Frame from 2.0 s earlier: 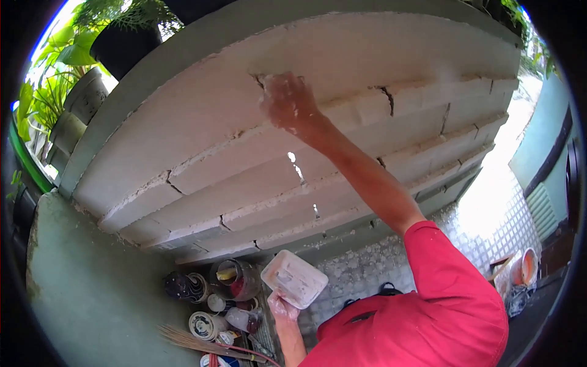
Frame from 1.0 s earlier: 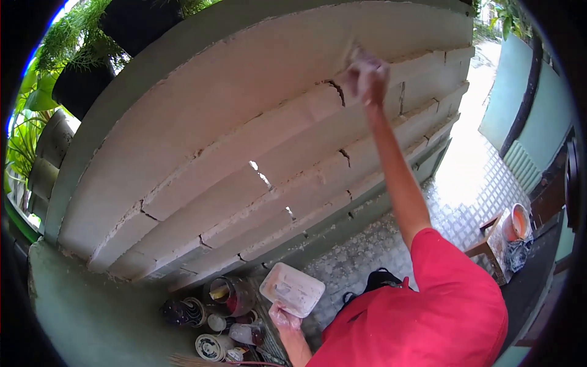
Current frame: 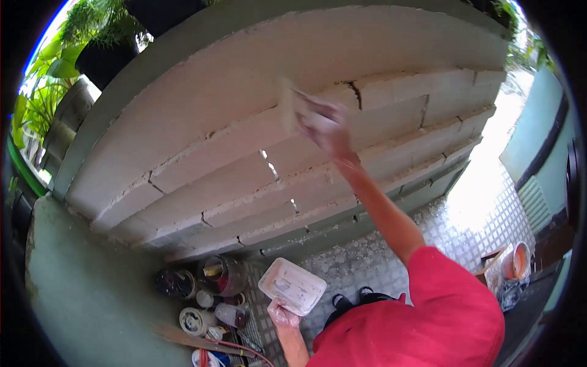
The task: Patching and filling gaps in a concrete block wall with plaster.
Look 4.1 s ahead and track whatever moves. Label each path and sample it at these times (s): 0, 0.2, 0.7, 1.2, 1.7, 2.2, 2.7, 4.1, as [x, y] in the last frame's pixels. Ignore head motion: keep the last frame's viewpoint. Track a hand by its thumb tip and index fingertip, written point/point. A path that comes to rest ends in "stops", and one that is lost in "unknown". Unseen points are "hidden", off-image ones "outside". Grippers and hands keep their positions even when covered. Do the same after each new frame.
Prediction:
white plastic plaster tray: [293, 286] [305, 284] [340, 265] [332, 265] [285, 275] [274, 286] [269, 286] [257, 273]
red plaster-coated scraper: [299, 108] [352, 203] [382, 235] [351, 239] [298, 258] [280, 275] [279, 272] [247, 93]
left hand: [282, 300]/[281, 279] [291, 297]/[292, 287] [328, 276]/[331, 266] [323, 279]/[319, 260] [277, 289]/[276, 264] [265, 296]/[268, 272] [261, 292]/[264, 273] [246, 283]/[250, 269]
right hand: [310, 121]/[298, 108] [368, 196]/[353, 185] [390, 236]/[383, 226] [353, 241]/[354, 228] [298, 253]/[301, 242] [282, 272]/[281, 262] [282, 269]/[280, 262] [257, 94]/[236, 85]

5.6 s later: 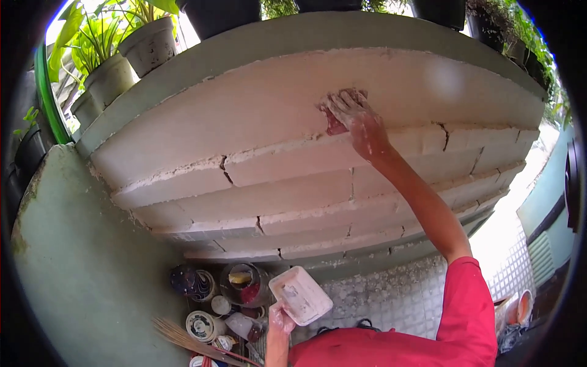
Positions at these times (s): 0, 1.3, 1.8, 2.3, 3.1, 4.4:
white plastic plaster tray: [301, 295] [279, 297] [284, 291] [285, 297] [300, 292] [281, 297]
red plaster-coated scraper: [341, 108] [350, 81] [367, 95] [383, 95] [377, 136] [350, 120]
left hand: [286, 304]/[292, 290] [266, 305]/[271, 291] [269, 299]/[275, 285] [272, 307]/[277, 290] [285, 301]/[291, 284] [268, 308]/[272, 289]
right hand: [351, 119]/[334, 101] [358, 98]/[344, 76] [377, 109]/[363, 93] [390, 104]/[380, 89] [389, 131]/[382, 137] [349, 107]/[343, 110]

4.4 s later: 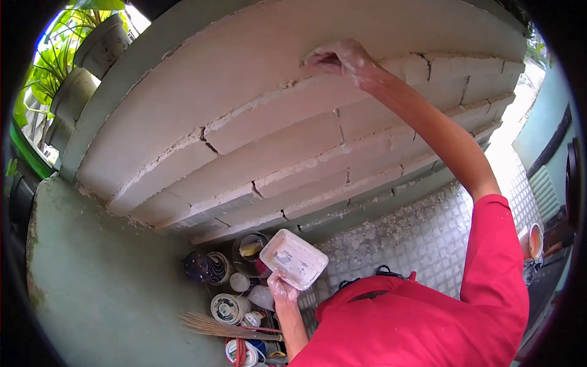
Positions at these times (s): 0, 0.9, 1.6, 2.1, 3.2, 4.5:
white plastic plaster tray: [294, 259] [282, 256] [275, 260] [281, 263] [280, 264] [282, 273]
red plaster-coated scraper: [323, 61] [348, 45] [344, 27] [286, 27] [268, 75] [262, 88]
left hand: [284, 273]/[283, 253] [268, 266]/[270, 250] [265, 273]/[265, 253] [270, 277]/[271, 257] [271, 279]/[271, 261] [271, 289]/[271, 269]
right hand: [319, 48]/[314, 52] [345, 59]/[344, 42] [341, 39]/[341, 26] [284, 48]/[273, 28] [279, 88]/[251, 72] [262, 96]/[243, 85]

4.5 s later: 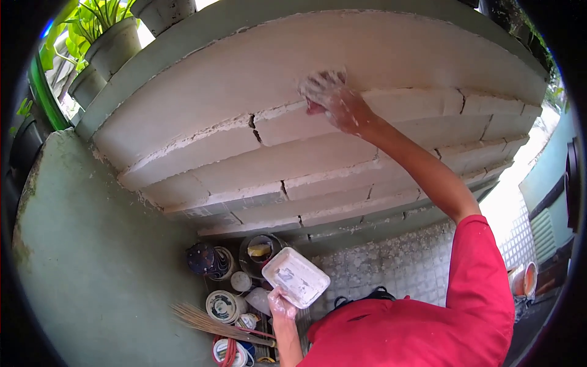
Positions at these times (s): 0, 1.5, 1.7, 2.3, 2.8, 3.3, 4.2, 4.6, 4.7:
white plastic plaster tray: [296, 277] [333, 290] [328, 283] [287, 279] [287, 276] [285, 277] [276, 278] [281, 274] [284, 272]
red plaster-coated scraper: [321, 90] [350, 115] [336, 104] [307, 52] [301, 73] [379, 67] [297, 60] [294, 126] [311, 173]
left hand: [284, 291]/[285, 272] [321, 307]/[324, 287] [313, 299]/[320, 280] [272, 292]/[279, 274] [272, 289]/[279, 272] [270, 290]/[277, 271] [263, 291]/[268, 272] [265, 284]/[272, 269] [267, 283]/[275, 268]
right hand: [320, 97]/[304, 82] [349, 108]/[344, 113] [333, 96]/[326, 102] [310, 46]/[304, 50] [303, 61]/[298, 64] [372, 73]/[375, 68] [284, 70]/[292, 54] [295, 121]/[292, 116] [318, 162]/[311, 152]

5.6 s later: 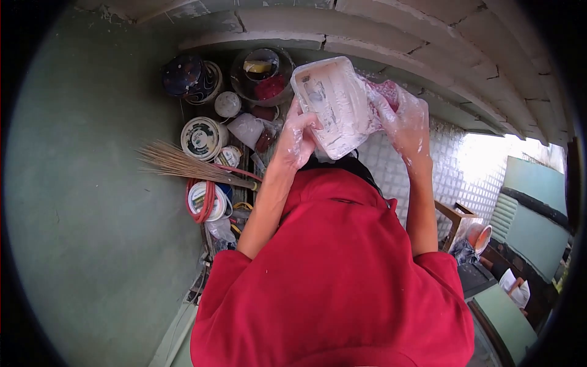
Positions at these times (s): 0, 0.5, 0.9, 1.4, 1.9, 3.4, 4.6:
white plastic plaster tray: [331, 106] [330, 107] [330, 106] [333, 106] [331, 107] [369, 105] [270, 103]
red plaster-coated scraper: [367, 106] [382, 104] [374, 108] [368, 108] [357, 110] [431, 92] hidden
left hand: [318, 125]/[318, 89] [317, 120]/[317, 88] [312, 117]/[318, 88] [313, 114]/[324, 96] [316, 116]/[326, 99] [351, 113]/[357, 102] [250, 116]/[262, 94]
right hand: [379, 98]/[384, 89] [389, 98]/[394, 96] [383, 99]/[384, 96] [377, 105]/[376, 97] [368, 106]/[363, 96] [447, 94]/[438, 76] unknown

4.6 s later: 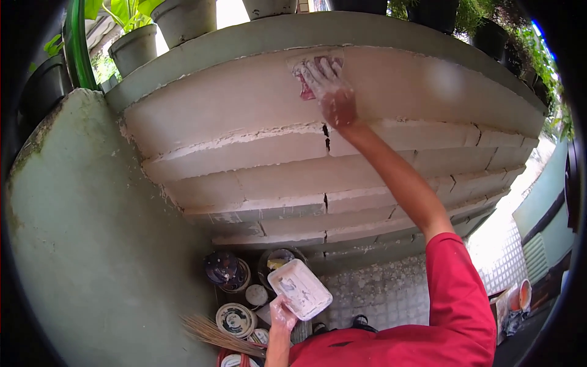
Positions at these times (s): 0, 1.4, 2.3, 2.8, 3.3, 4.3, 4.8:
white plastic plaster tray: [300, 289] [301, 290] [291, 287] [290, 292] [287, 293] [279, 290] [284, 289]
red plaster-coated scraper: [315, 73] [313, 81] [321, 108] [334, 121] [308, 88] [288, 108] [336, 118]
left hand: [287, 299]/[293, 284] [289, 302]/[296, 287] [277, 299]/[284, 282] [277, 302]/[282, 285] [274, 303]/[279, 286] [265, 301]/[271, 284] [270, 299]/[276, 281]
right hand: [314, 89]/[306, 71] [308, 92]/[303, 77] [321, 112]/[308, 99] [341, 130]/[334, 116] [303, 86]/[307, 84] [294, 114]/[283, 94] [335, 133]/[326, 111]

